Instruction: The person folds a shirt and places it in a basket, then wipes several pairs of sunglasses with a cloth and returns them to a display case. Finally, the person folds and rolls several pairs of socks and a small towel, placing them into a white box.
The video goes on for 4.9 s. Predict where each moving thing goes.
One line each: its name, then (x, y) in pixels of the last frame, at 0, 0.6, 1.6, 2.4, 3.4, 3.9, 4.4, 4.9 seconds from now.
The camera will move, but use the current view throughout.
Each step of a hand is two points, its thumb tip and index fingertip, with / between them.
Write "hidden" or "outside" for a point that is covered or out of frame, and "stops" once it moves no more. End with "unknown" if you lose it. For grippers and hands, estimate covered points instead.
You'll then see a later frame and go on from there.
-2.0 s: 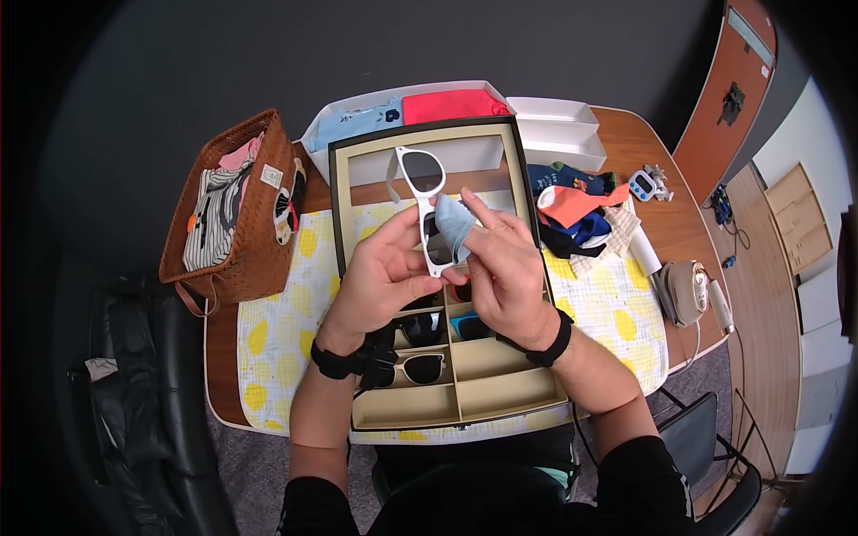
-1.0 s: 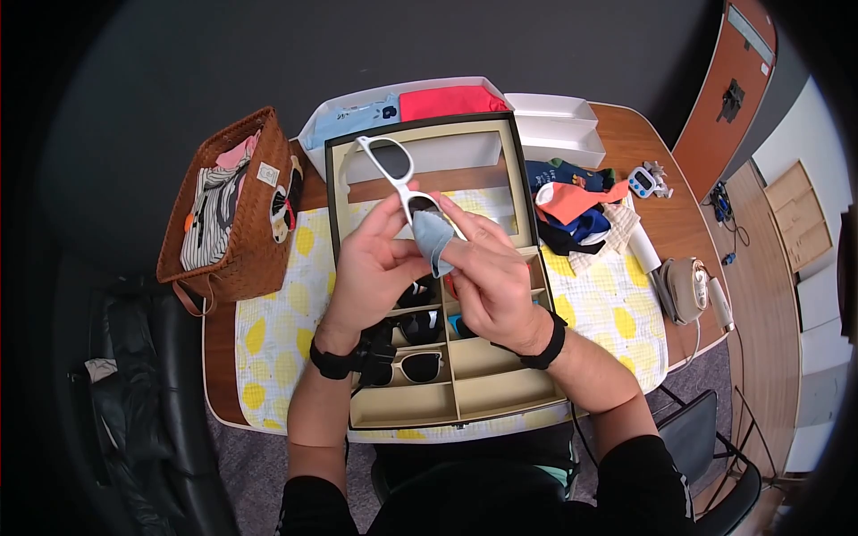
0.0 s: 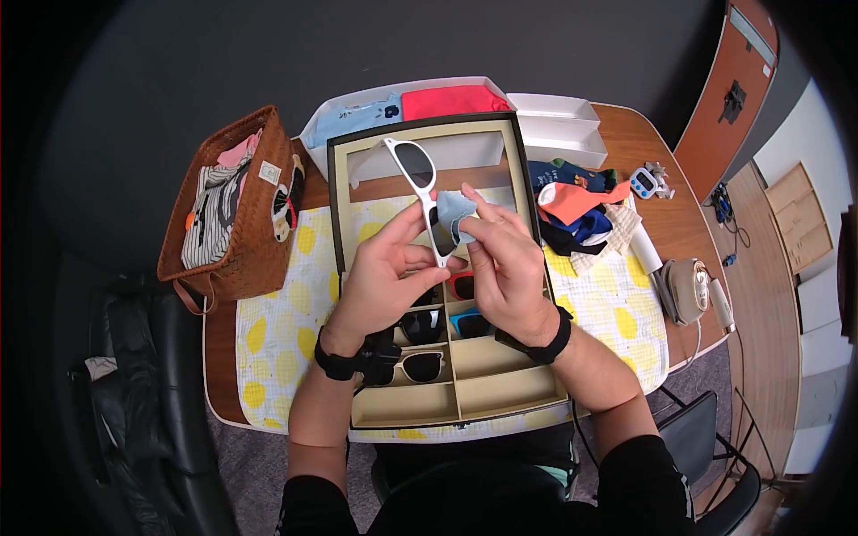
white-framed sunglasses: (426, 201) (412, 193) (417, 196) (390, 186) (413, 238) (437, 262) (431, 252) (447, 241)
light blue cleaning cloth: (454, 214) (435, 240) (438, 234) (432, 243) (487, 224) (461, 204) (455, 211) (463, 207)
left hand: (445, 273)/(432, 194) (439, 262)/(422, 188) (440, 266)/(427, 192) (426, 251)/(402, 176) (397, 229)/(427, 246) (431, 257)/(443, 275) (414, 234)/(443, 264) (426, 295)/(463, 248)
right hand: (474, 242)/(458, 227) (460, 259)/(447, 250) (460, 254)/(444, 244) (459, 259)/(445, 246) (495, 198)/(485, 210) (478, 238)/(471, 209) (470, 248)/(463, 224) (480, 217)/(458, 211)

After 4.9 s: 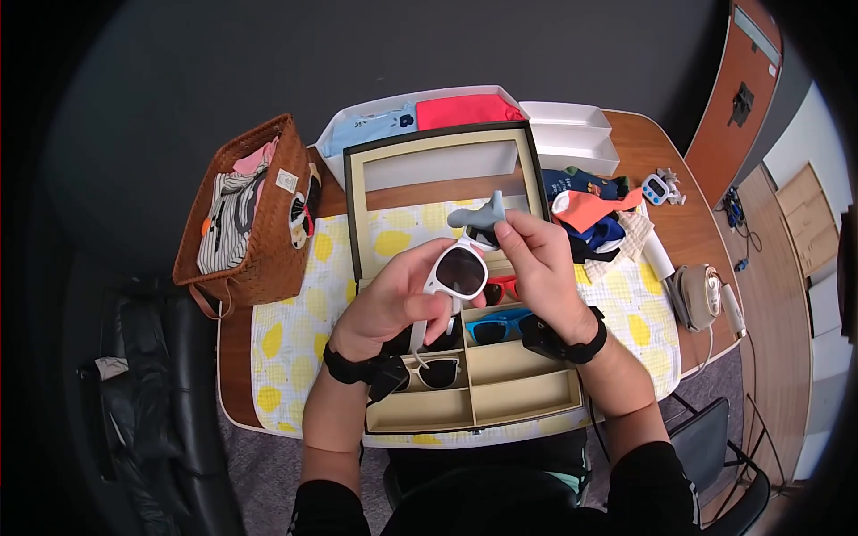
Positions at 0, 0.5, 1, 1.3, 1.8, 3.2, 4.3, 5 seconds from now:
white-framed sunglasses: (465, 249) (456, 254) (447, 271) (450, 235) (419, 225) (447, 265) (450, 249) (448, 248)
light blue cleaning cloth: (480, 216) (466, 226) (447, 252) (440, 278) (457, 271) (506, 263) (482, 259) (473, 265)
left hand: (445, 302)/(480, 256) (443, 305)/(475, 255) (457, 313)/(469, 252) (456, 323)/(463, 253) (390, 297)/(433, 229) (450, 277)/(454, 277) (444, 254)/(438, 246) (446, 258)/(443, 248)
right hand: (496, 225)/(475, 219) (490, 250)/(473, 237) (474, 286)/(463, 267) (472, 314)/(456, 299) (484, 304)/(473, 289) (509, 232)/(490, 241) (495, 246)/(471, 250) (471, 268)/(460, 267)

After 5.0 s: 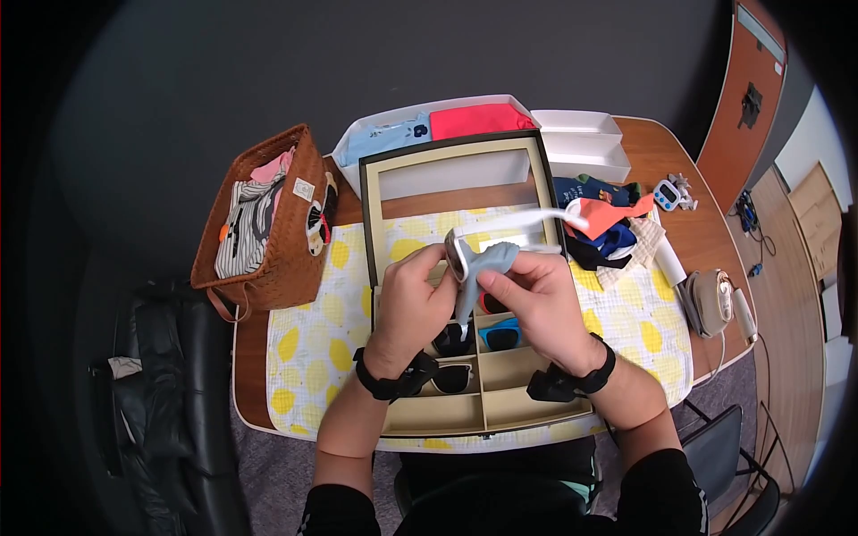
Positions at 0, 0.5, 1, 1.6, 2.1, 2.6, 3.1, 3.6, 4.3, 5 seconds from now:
light blue cleaning cloth: (483, 271) (493, 256) (489, 249) (491, 253) (495, 264) (490, 260) (488, 261) (490, 272) (486, 267) (485, 265)
right hand: (481, 274)/(471, 273) (499, 250)/(482, 257) (493, 260)/(473, 269) (501, 254)/(481, 272) (503, 256)/(490, 274) (489, 267)/(478, 284) (498, 259)/(475, 267) (501, 256)/(480, 265) (493, 259)/(478, 277) (483, 268)/(482, 294)

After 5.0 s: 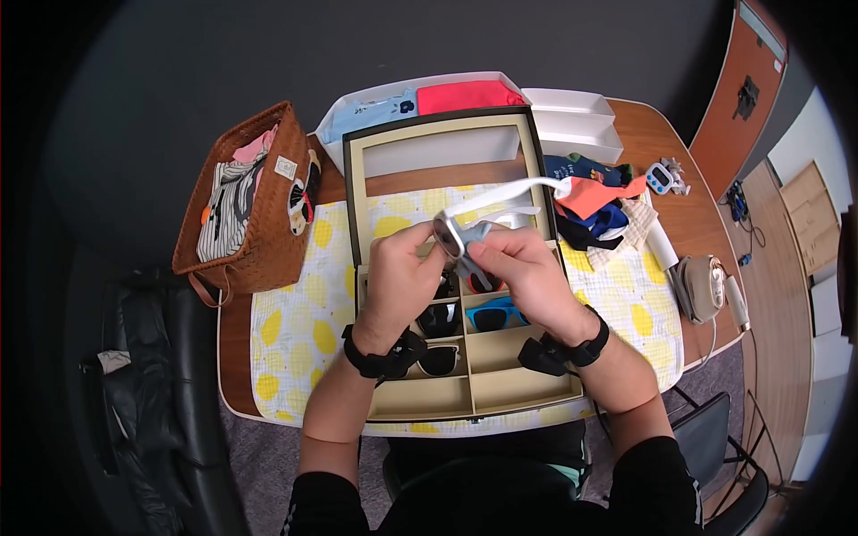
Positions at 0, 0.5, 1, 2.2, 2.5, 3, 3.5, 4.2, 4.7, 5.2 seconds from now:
white-framed sunglasses: (450, 237) (449, 231) (451, 234) (454, 240) (443, 233) (446, 233) (446, 235) (419, 215) (434, 229) (430, 224)
light blue cleaning cloth: (473, 241) (478, 241) (473, 235) (474, 239) (468, 248) (472, 245) (473, 249) (496, 219) (459, 237) (458, 238)
left hand: (450, 237)/(450, 227) (457, 239)/(456, 230) (455, 241)/(455, 231) (443, 245)/(438, 226) (448, 240)/(441, 227) (449, 241)/(440, 228) (452, 242)/(443, 228) (422, 216)/(421, 205) (446, 234)/(442, 217) (439, 229)/(430, 213)
right hand: (470, 245)/(470, 272) (480, 238)/(475, 266) (476, 237)/(475, 267) (473, 245)/(476, 276) (477, 245)/(480, 277) (475, 245)/(480, 278) (485, 240)/(481, 273) (512, 217)/(509, 223) (469, 250)/(466, 247) (472, 258)/(476, 251)

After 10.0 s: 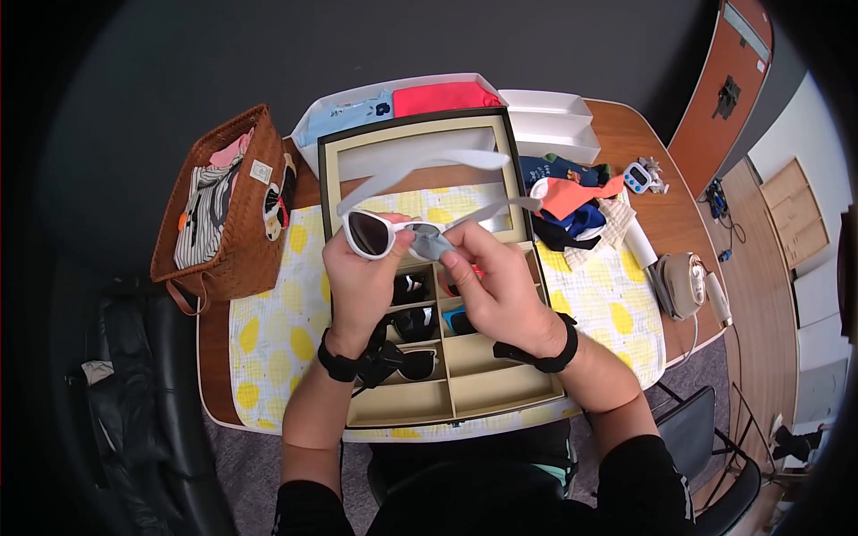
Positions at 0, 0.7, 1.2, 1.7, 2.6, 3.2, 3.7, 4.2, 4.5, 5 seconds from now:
light blue cleaning cloth: (429, 243) (424, 242) (425, 241) (422, 248) (466, 219) (469, 203) (476, 207) (444, 233) (436, 228) (435, 228)
left hand: (408, 230)/(398, 221) (408, 232)/(396, 222) (408, 230)/(397, 223) (401, 228)/(390, 219) (393, 218)/(386, 212) (398, 222)/(389, 217) (396, 219)/(385, 215) (415, 230)/(402, 222) (418, 237)/(401, 225) (420, 241)/(405, 229)
right hand: (447, 264)/(444, 256) (447, 264)/(440, 250) (444, 265)/(433, 245) (444, 273)/(434, 251) (474, 213)/(470, 206) (492, 200)/(481, 186) (491, 191)/(477, 187) (448, 256)/(449, 252) (442, 256)/(445, 269) (447, 253)/(452, 266)

